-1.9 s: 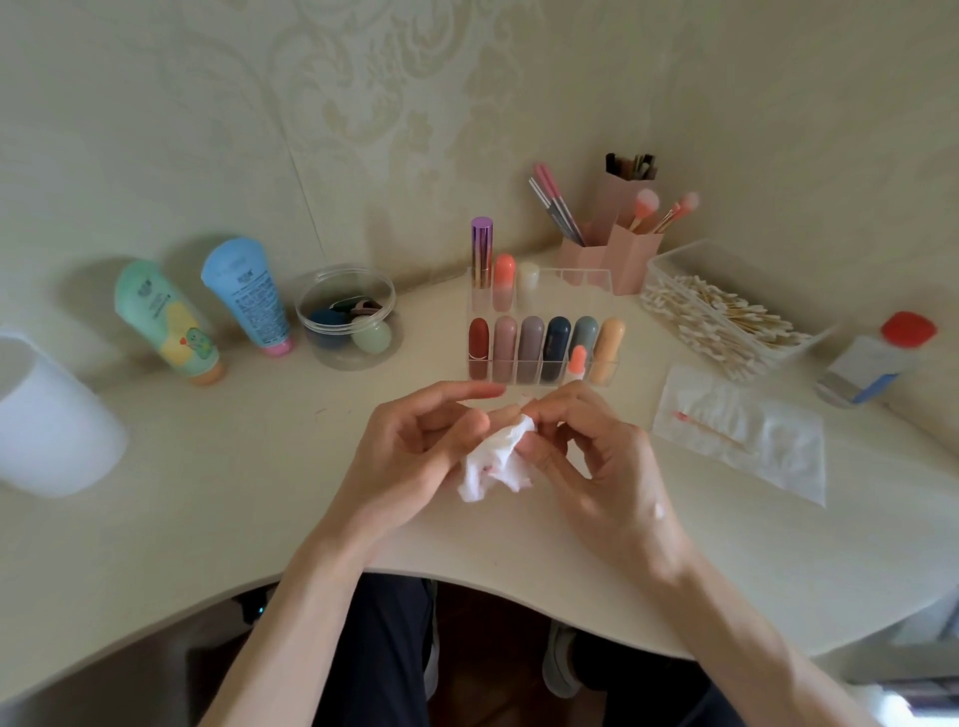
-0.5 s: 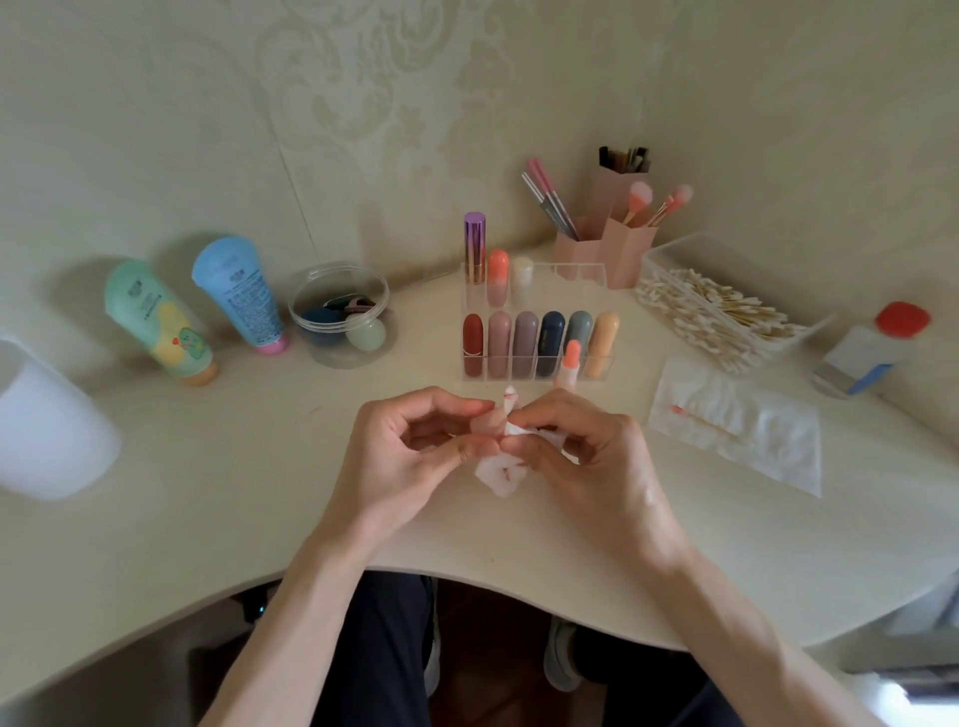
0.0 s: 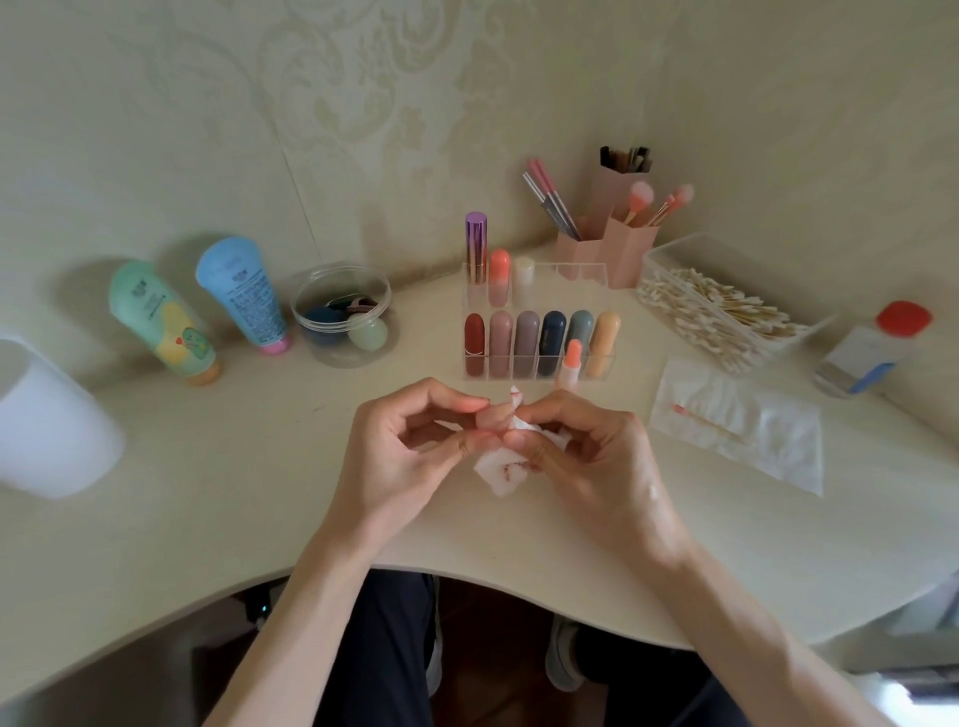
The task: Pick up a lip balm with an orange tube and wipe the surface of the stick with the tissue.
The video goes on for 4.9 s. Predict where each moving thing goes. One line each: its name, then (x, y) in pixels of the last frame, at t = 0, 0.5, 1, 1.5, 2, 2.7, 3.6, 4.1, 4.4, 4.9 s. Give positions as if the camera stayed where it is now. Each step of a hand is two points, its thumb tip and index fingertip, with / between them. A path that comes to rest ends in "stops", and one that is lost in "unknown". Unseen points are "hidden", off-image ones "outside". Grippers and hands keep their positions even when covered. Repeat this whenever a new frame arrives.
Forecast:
translucent peach lip balm cap: (493, 418) (493, 416) (500, 413) (498, 422) (491, 419) (477, 402) (458, 380) (492, 411) (498, 417) (500, 415)
crumpled stained white tissue: (505, 463) (506, 461) (512, 457) (510, 462) (507, 464) (527, 456) (449, 455) (427, 371) stops
left hand: (497, 438)/(484, 416) (504, 429)/(482, 411) (489, 418)/(494, 407) (489, 417)/(493, 420) (501, 436)/(489, 414) (483, 418)/(470, 398) (456, 393)/(453, 384) (498, 423)/(492, 406) (504, 428)/(497, 410) (508, 428)/(518, 401)
right hand: (512, 434)/(506, 424) (511, 434)/(511, 420) (516, 432)/(515, 417) (511, 434)/(515, 420) (511, 434)/(507, 420) (536, 422)/(529, 428) (491, 451)/(483, 405) (542, 427)/(524, 416) (588, 424)/(575, 406) (680, 408)/(670, 386)

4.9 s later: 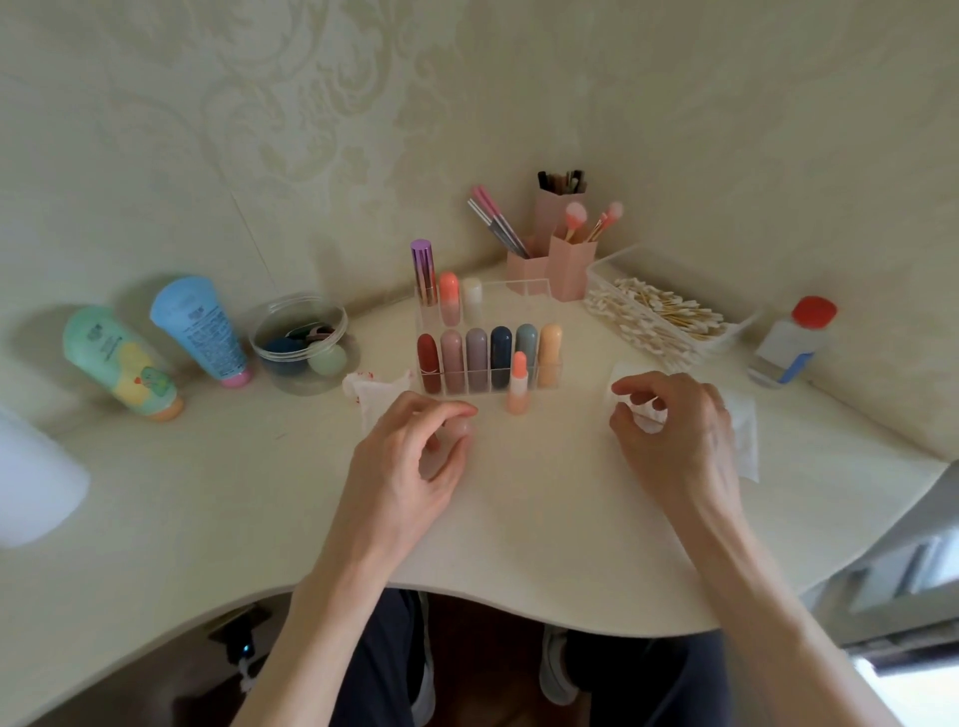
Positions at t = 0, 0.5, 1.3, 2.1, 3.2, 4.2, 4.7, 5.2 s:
translucent peach lip balm cap: (454, 429) (447, 423) (452, 410) (445, 420) (444, 421) (443, 422) (451, 430) (436, 415)
orange-stained cotton swab: (647, 418) (647, 418) (565, 398) (481, 417) (479, 429) (477, 431) (486, 421) (487, 428)
left hand: (463, 440)/(470, 414) (457, 436)/(461, 407) (451, 422)/(446, 403) (445, 423)/(449, 405) (443, 423)/(450, 408) (439, 422)/(446, 410) (451, 434)/(457, 423) (440, 419)/(442, 403)
right hand: (626, 409)/(615, 388) (637, 417)/(647, 397) (575, 398)/(570, 396) (493, 415)/(487, 415) (494, 428)/(494, 432) (493, 431)/(491, 432) (501, 422)/(502, 425) (502, 431)/(497, 433)

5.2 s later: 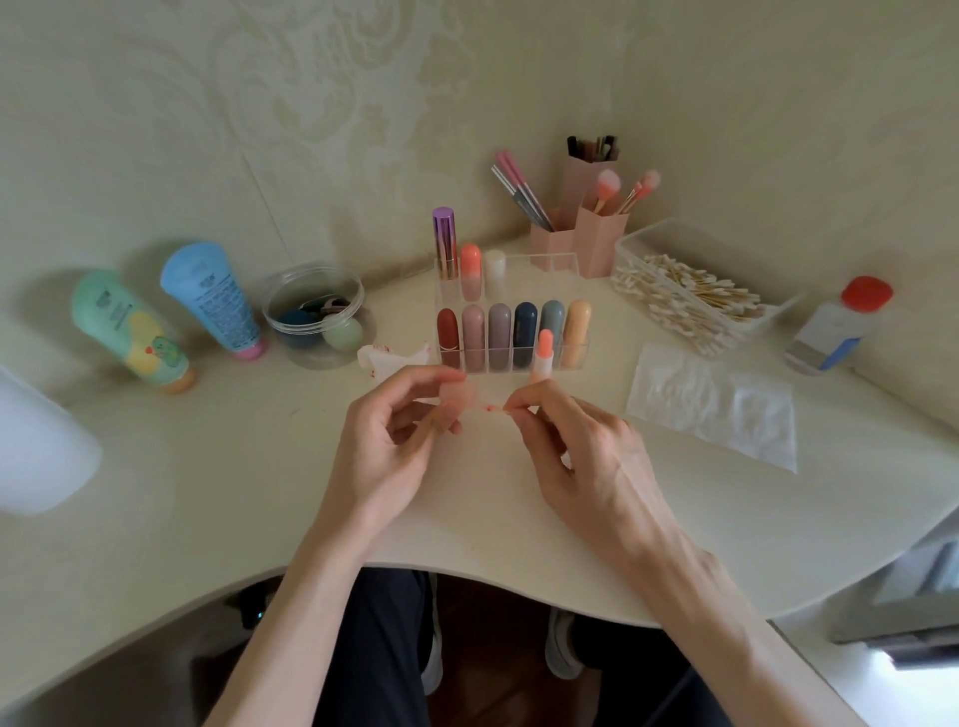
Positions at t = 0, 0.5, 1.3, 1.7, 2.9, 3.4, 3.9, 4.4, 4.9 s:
orange lip balm tube: (542, 360) (542, 360) (545, 360) (548, 366) (455, 365) (457, 364) (463, 369) (474, 374) (474, 380)
orange-stained cotton swab: (512, 409) (628, 384) (658, 391) hidden (642, 359) (478, 378) (480, 388) (490, 393) (491, 399)
left hand: (461, 399)/(463, 381) (465, 412)/(471, 368) (568, 364)/(545, 368) (557, 373)/(554, 371) (438, 388)/(476, 397) (440, 382)/(482, 402) (472, 402)/(466, 368) (472, 399)/(475, 387) (478, 410)/(482, 383)
right hand: (526, 412)/(521, 414) (640, 385)/(635, 383) (650, 390)/(654, 390) (585, 398)/(589, 364) (660, 368)/(654, 365) (500, 383)/(490, 376) (491, 393)/(482, 374) (506, 393)/(493, 382) (505, 397)/(492, 391)

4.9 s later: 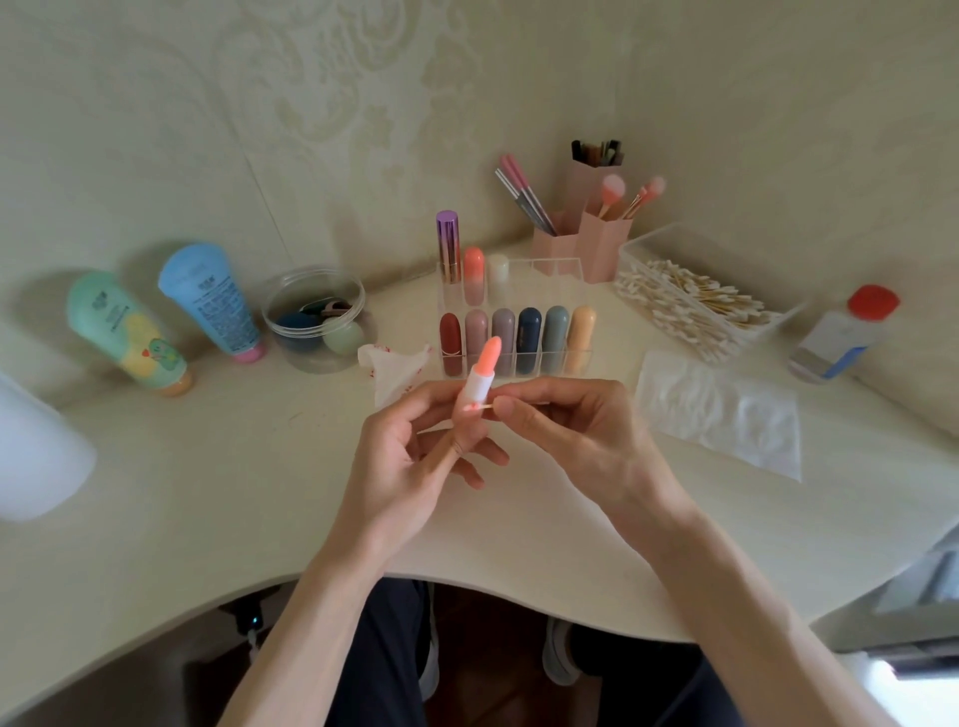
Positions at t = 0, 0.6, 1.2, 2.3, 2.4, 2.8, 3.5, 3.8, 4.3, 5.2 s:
orange lip balm tube: (478, 387) (477, 391) (474, 391) (473, 389) (475, 391) (481, 391) (478, 388) (483, 393) (491, 394) (617, 386)
orange-stained cotton swab: (494, 406) (495, 409) (494, 409) (493, 406) (493, 407) (496, 406) (497, 405) (501, 408) (512, 411) (716, 394)
left hand: (482, 417)/(485, 390) (469, 410)/(489, 380) (481, 425)/(480, 389) (473, 415)/(474, 383) (470, 414)/(477, 386) (469, 411)/(486, 384) (477, 413)/(487, 383) (475, 413)/(490, 396) (473, 419)/(500, 418) (618, 433)/(619, 411)
right hand: (509, 405)/(495, 398) (512, 408)/(496, 404) (511, 410)/(498, 410) (511, 409)/(497, 418) (510, 409)/(495, 421) (511, 403)/(496, 403) (512, 404)/(498, 404) (513, 406)/(501, 405) (526, 404)/(511, 413) (720, 392)/(714, 387)

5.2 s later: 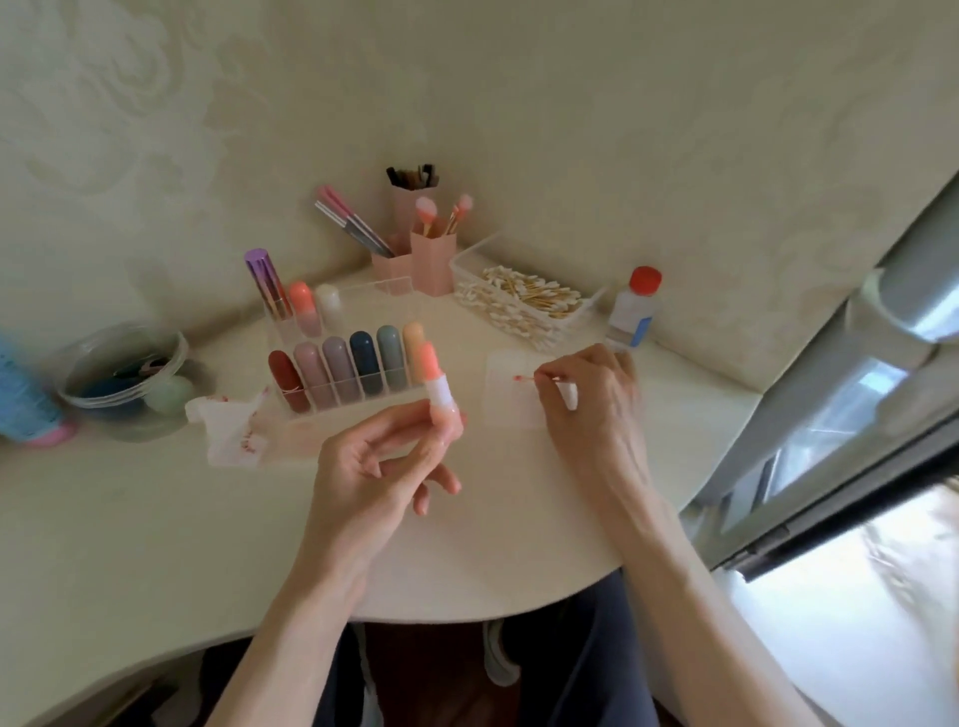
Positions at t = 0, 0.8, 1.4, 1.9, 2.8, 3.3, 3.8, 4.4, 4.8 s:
orange lip balm tube: (439, 391) (257, 402) (263, 434) (288, 435) (362, 413) (343, 427) (350, 391) (342, 303) (350, 275)
translucent peach lip balm cap: hidden hidden hidden hidden (304, 423) (309, 426) (327, 372) (320, 276) (342, 250)
left hand: (445, 434)/(448, 413) (253, 438)/(259, 412) (244, 440)/(238, 421) (281, 428)/(268, 458) (316, 428)/(304, 420) (314, 433)/(312, 410) (334, 385)/(335, 348) (330, 282)/(321, 275) (347, 260)/(336, 242)
right hand: (548, 376)/(545, 373) (291, 435)/(282, 415) (277, 467)/(280, 434) (294, 449)/(321, 438) (373, 432)/(370, 402) (344, 443)/(337, 396) (344, 412)/(352, 370) (386, 405)/(368, 381) (382, 411)/(359, 394)

